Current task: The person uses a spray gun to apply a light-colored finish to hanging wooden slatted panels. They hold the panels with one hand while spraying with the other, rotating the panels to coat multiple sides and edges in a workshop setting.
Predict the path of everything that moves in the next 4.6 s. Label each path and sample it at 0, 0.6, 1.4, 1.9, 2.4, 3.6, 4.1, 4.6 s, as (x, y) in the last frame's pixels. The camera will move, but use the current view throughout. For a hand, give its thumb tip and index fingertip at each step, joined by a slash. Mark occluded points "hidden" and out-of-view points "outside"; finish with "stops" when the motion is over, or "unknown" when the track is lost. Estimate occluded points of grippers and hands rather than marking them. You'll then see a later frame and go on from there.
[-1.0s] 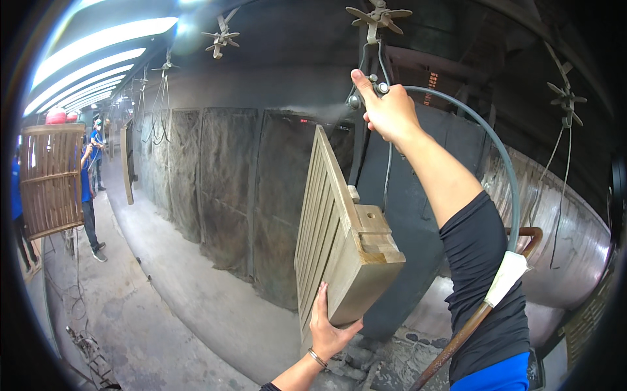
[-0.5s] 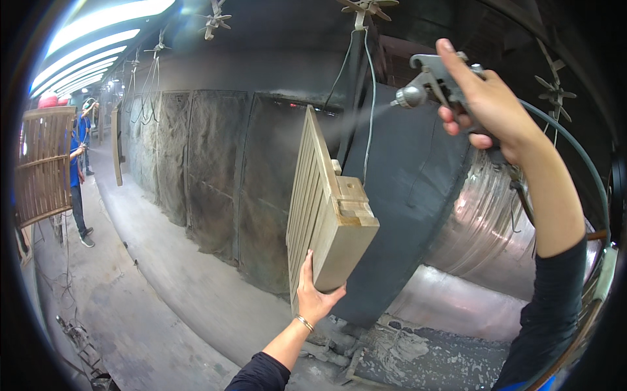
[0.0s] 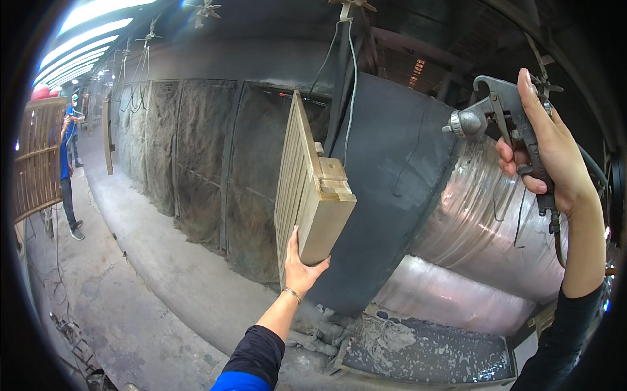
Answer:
metal spray gun with hose: (505, 119) (520, 148) (363, 81) (480, 147) outside hidden hidden hidden
wooden slatted panel: (309, 191) (296, 192) (287, 194) (282, 196) (256, 209) hidden hidden hidden
left hand: (328, 259)/(295, 227) (322, 254)/(290, 223) (318, 254)/(287, 224) (321, 251)/(289, 226) (319, 255)/(294, 229) outside outside outside
right hand: (514, 68)/(509, 125) (544, 95)/(519, 149) (356, 51)/(359, 89) (512, 126)/(480, 156) outside unknown

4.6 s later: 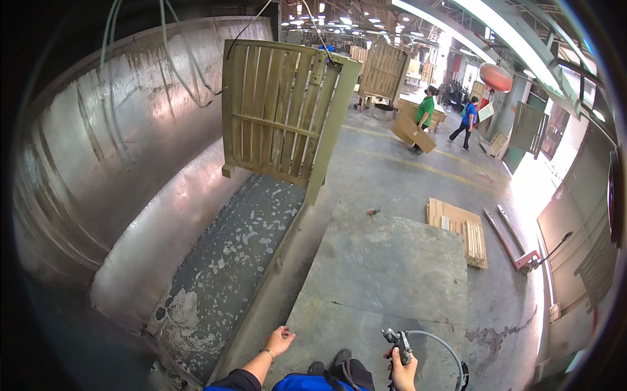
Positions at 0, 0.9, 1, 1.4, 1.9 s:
metal spray gun with hose: (400, 345) (404, 225) (401, 223) (395, 214) (401, 201)
wooden slatted panel: (282, 115) (282, 115) (282, 115) (281, 109) (272, 105)
left hand: (294, 335)/(289, 329) (334, 194)/(323, 186) (333, 176)/(320, 167) (335, 150)/(319, 143) (343, 129)/(329, 128)
right hand: (398, 347)/(390, 353) (404, 224)/(400, 229) (400, 220)/(396, 230) (393, 213)/(390, 221) (399, 200)/(396, 207)

